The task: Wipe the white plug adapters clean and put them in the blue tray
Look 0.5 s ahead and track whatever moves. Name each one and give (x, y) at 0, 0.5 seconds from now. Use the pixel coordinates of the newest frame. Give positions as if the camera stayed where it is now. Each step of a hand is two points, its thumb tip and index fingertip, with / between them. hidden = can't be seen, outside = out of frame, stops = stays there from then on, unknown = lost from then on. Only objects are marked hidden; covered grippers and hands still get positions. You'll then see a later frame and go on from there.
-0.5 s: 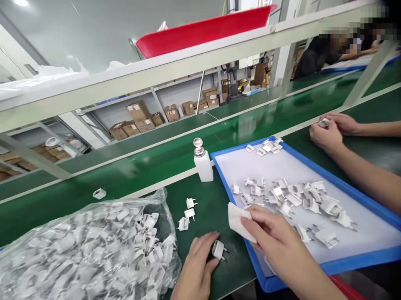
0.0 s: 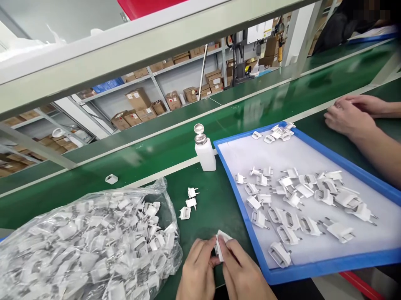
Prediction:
white wiping cloth: (224, 240) (227, 267)
right hand: (231, 263)/(216, 239) (230, 281)/(215, 259)

